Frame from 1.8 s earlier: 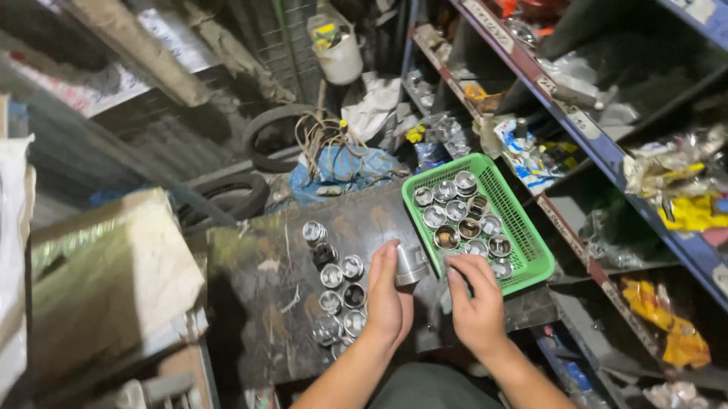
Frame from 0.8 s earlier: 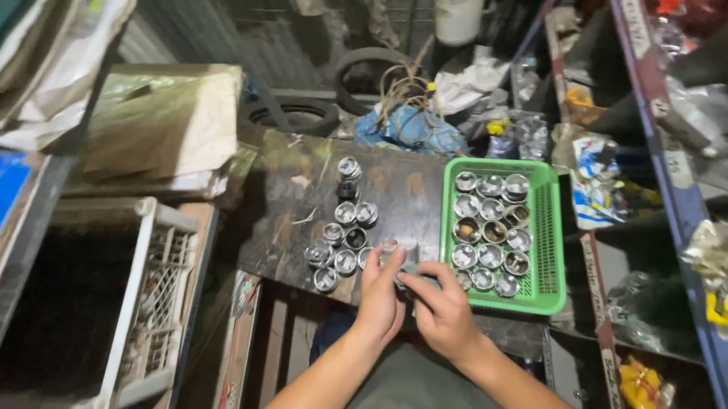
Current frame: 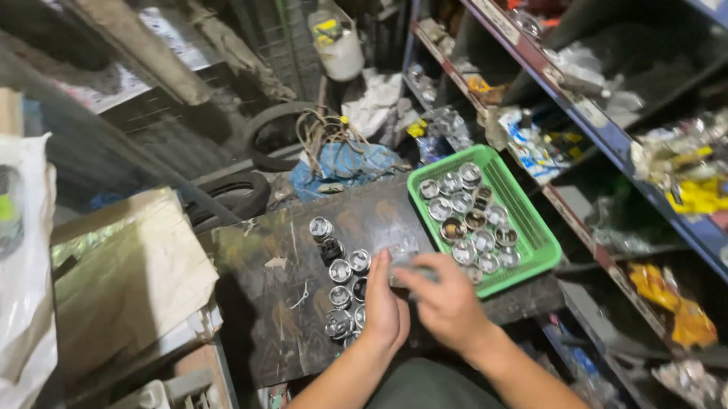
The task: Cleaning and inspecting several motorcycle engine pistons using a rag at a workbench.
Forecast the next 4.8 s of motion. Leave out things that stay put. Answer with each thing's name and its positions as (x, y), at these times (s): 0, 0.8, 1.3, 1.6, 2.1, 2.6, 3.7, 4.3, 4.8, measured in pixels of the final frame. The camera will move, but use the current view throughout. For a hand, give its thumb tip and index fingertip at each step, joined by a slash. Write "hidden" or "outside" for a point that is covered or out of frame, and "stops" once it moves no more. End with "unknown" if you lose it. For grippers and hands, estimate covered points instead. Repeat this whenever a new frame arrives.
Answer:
silver piston: (403, 260) (432, 264) (449, 287) (438, 295) (410, 283) (398, 273) (432, 287) (423, 294) (384, 271)
grey rag: (419, 276) (460, 259) (474, 286) (468, 287) (431, 267) (426, 276) (463, 298) (452, 293) (403, 264)
left hand: (383, 257)/(396, 251) (406, 255)/(428, 243) (431, 284)/(428, 268) (409, 300)/(422, 279) (392, 278)/(400, 263) (380, 259)/(405, 253) (405, 288)/(423, 272) (411, 292)/(412, 284) (363, 260)/(376, 248)
right hand: (420, 293)/(397, 270) (464, 273)/(456, 256) (477, 281)/(465, 268) (474, 292)/(457, 280) (443, 275)/(431, 260) (416, 284)/(404, 265) (467, 305)/(450, 298) (447, 282)/(432, 278) (413, 262)/(397, 255)

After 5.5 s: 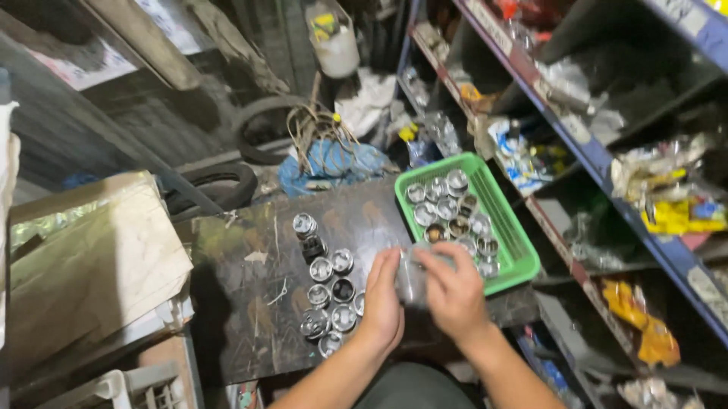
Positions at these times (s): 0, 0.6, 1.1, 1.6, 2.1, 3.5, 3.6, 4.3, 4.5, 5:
silver piston: (411, 279) (407, 282) (399, 291) (359, 264) (362, 267) (397, 274) (386, 271) (364, 275) (371, 276) (397, 267)
grey rag: (425, 254) (442, 278) (438, 279) (398, 258) (383, 276) (415, 254) (407, 249) (383, 256) (396, 268) (429, 285)
left hand: (393, 258)/(407, 255) (378, 277)/(394, 266) (359, 277)/(390, 271) (333, 249)/(358, 242) (338, 245)/(368, 251) (367, 263)/(392, 258) (353, 260)/(379, 254) (350, 256)/(366, 263) (355, 256)/(373, 255) (378, 262)/(389, 255)
right hand: (431, 272)/(417, 252) (451, 277)/(434, 269) (443, 271)/(427, 263) (409, 274)/(393, 254) (395, 292)/(374, 267) (420, 260)/(400, 248) (413, 259)/(391, 247) (388, 280)/(370, 256) (401, 278)/(386, 259) (429, 297)/(412, 281)

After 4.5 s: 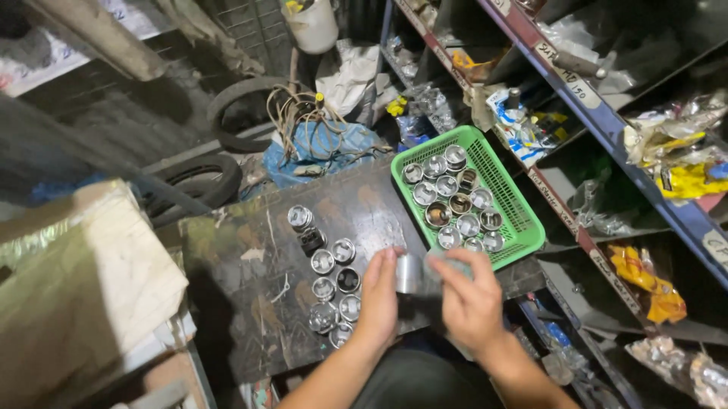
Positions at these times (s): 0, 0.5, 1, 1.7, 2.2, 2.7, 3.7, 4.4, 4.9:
silver piston: (408, 274) (426, 261) (414, 278) (408, 265) (401, 260) (407, 254) (378, 280) (382, 254) (403, 246)
grey rag: (439, 267) (472, 281) (458, 293) (447, 260) (427, 256) (426, 260) (429, 297) (382, 278) (426, 265)
left hand: (390, 255)/(407, 252) (416, 260)/(425, 251) (424, 285)/(416, 269) (391, 262)/(406, 245) (381, 251)/(395, 238) (388, 240)/(411, 240) (360, 277)/(373, 262) (379, 252)/(396, 245) (388, 239)/(394, 228)
right hand: (445, 276)/(428, 259) (472, 292)/(456, 278) (467, 304)/(447, 299) (460, 275)/(437, 253) (426, 270)/(413, 247) (427, 284)/(411, 270) (446, 282)/(421, 273) (388, 290)/(381, 273) (441, 274)/(426, 261)

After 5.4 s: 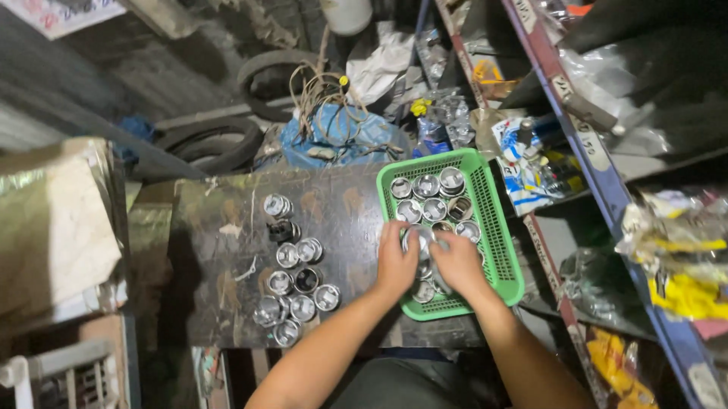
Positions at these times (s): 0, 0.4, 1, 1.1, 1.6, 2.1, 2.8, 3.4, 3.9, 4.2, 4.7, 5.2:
silver piston: (417, 241) (407, 212) (407, 210) (400, 210) (407, 210) stops
grey rag: (439, 243) hidden hidden hidden (313, 263) (319, 289) (290, 290) (354, 319) (364, 302) (287, 308) (299, 326) (299, 355)
dark sooty piston: (282, 231) (282, 231) (282, 231) (282, 231) (282, 231) (262, 213) (296, 263) (320, 335) (308, 308) (289, 299) (286, 296) (253, 316)
left hand: (414, 233)/(412, 227) (400, 213)/(394, 215) (397, 210)/(390, 212) (393, 212)/(383, 206) (278, 241)/(251, 241) (280, 217)/(259, 205) (279, 248)/(306, 249) (281, 313)/(320, 306) (273, 274)/(316, 272) (273, 266)/(306, 265) (280, 266)/(295, 270) (242, 287)/(265, 280)
right hand: (427, 249)/(425, 240) (418, 210)/(419, 207) (414, 208)/(422, 205) (404, 206)/(411, 197) (311, 272)/(308, 259) (318, 289)/(323, 271) (306, 297)/(287, 284) (366, 309)/(350, 312) (353, 323)/(355, 310) (298, 317)/(284, 303) (312, 329)/(307, 309) (288, 353)/(290, 316)

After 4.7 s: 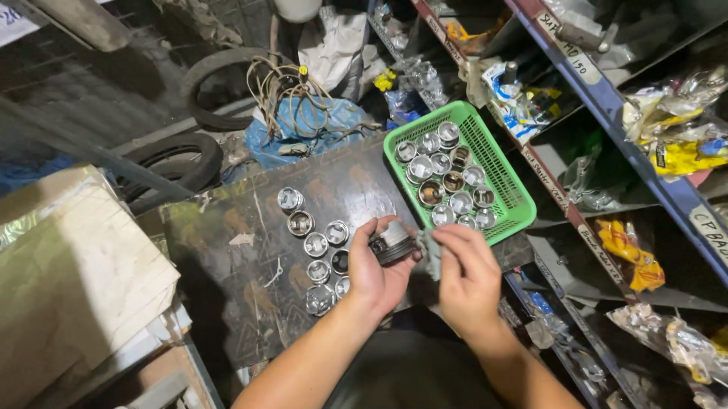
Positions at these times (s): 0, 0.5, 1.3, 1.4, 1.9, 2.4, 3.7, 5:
grey rag: (430, 253) (447, 271) (511, 269) (507, 271) (433, 236) (408, 243) (387, 217) (389, 209)
dark sooty piston: (392, 243) (391, 248) (416, 259) (413, 258) (375, 244) (384, 245) hidden (391, 229)
left hand: (373, 221)/(390, 220) (370, 234)/(390, 221) (407, 259)/(407, 237) (401, 255)/(403, 231) (358, 233)/(369, 216) (374, 222)/(381, 213) (367, 199)/(380, 182) (368, 201)/(383, 192)
right hand: (443, 251)/(434, 235) (435, 274)/(427, 242) (477, 238)/(452, 248) (472, 239)/(452, 251) (430, 251)/(435, 205) (404, 244)/(398, 229) (407, 209)/(396, 209) (398, 212)/(390, 210)

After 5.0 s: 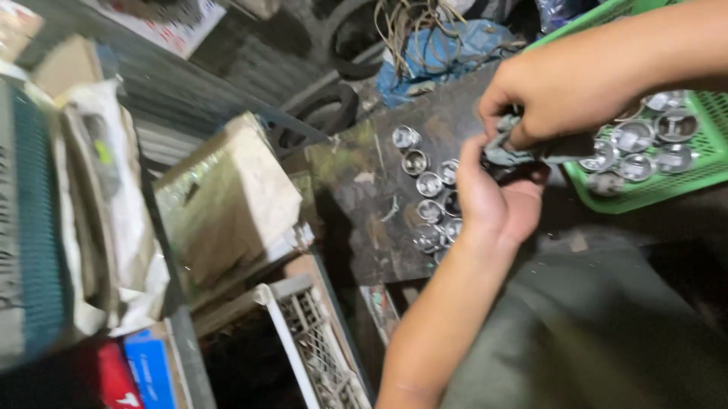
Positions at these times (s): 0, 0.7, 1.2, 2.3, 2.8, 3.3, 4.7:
grey rag: (508, 142) (479, 152) (496, 171) (541, 200) (581, 215) (612, 225) (635, 258)
dark sooty piston: (514, 168) (474, 167) (487, 187) (524, 181) (552, 219) (548, 207) (568, 220)
left hand: (486, 133)/(507, 124) (457, 123)/(464, 124) (470, 167)/(481, 156) (504, 175)/(525, 166) (528, 203)/(548, 192) (515, 188)/(536, 187) (554, 197)/(565, 198)
right hand: (518, 146)/(510, 144) (510, 143)/(470, 139) (512, 211)/(497, 178) (547, 211)/(518, 203) (597, 221)/(566, 220) (620, 209)/(585, 190) (642, 247)/(606, 223)

